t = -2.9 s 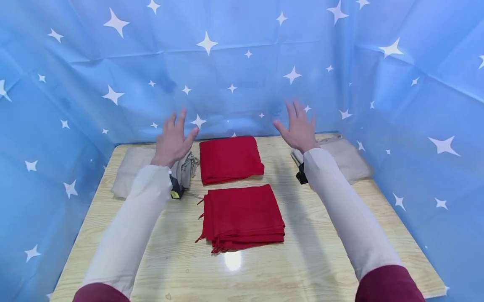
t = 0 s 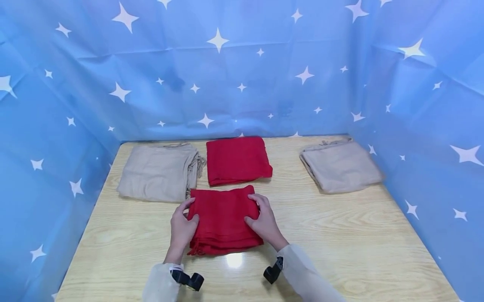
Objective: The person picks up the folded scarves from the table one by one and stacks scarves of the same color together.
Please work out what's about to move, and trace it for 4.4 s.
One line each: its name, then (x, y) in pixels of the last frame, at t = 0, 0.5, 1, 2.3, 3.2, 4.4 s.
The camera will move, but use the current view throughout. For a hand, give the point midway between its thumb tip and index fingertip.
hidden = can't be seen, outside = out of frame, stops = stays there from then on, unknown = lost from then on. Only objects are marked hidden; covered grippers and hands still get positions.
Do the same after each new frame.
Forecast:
red folded fringed scarf: (238, 160) (238, 160) (238, 160) (237, 161) (235, 161) (226, 195)
left hand: (201, 208) (200, 202) (198, 203) (222, 165) (222, 155) (204, 193)
right hand: (252, 208) (251, 203) (253, 204) (259, 162) (256, 158) (251, 197)

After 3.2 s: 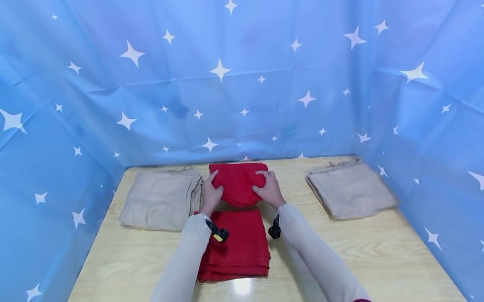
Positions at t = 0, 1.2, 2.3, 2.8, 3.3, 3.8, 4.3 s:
red folded fringed scarf: (239, 184) (228, 221) (227, 236) stops
left hand: (225, 178) (206, 220) (203, 237) (202, 239) (185, 224) (156, 196) (146, 197)
right hand: (260, 180) (255, 223) (257, 234) (262, 231) (251, 207) (202, 189) (192, 193)

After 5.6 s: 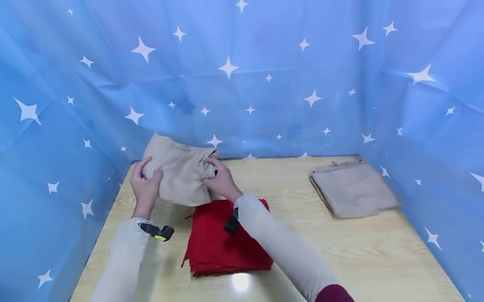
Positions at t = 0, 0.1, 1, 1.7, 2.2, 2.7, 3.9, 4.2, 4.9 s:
beige folded fringed scarf: (181, 172) (187, 171) (282, 201) (314, 232) (308, 237) (300, 234) stops
left hand: (162, 163) (168, 162) (262, 188) (299, 231) (293, 242) (282, 235) (302, 217) (322, 207) (343, 202)
right hand: (209, 170) (217, 170) (313, 198) (347, 225) (341, 232) (329, 230) (347, 216) (359, 202) unknown

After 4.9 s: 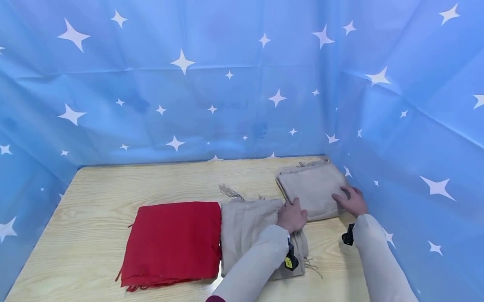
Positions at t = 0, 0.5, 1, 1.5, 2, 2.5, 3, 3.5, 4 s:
beige folded fringed scarf: (315, 190) (311, 191) (310, 192) (314, 187) (312, 180) (304, 188) (277, 228) (269, 236) (269, 232)
left hand: (307, 205) (307, 200) (305, 198) (304, 182) (299, 170) (283, 181) (259, 230) (250, 249) (251, 243)

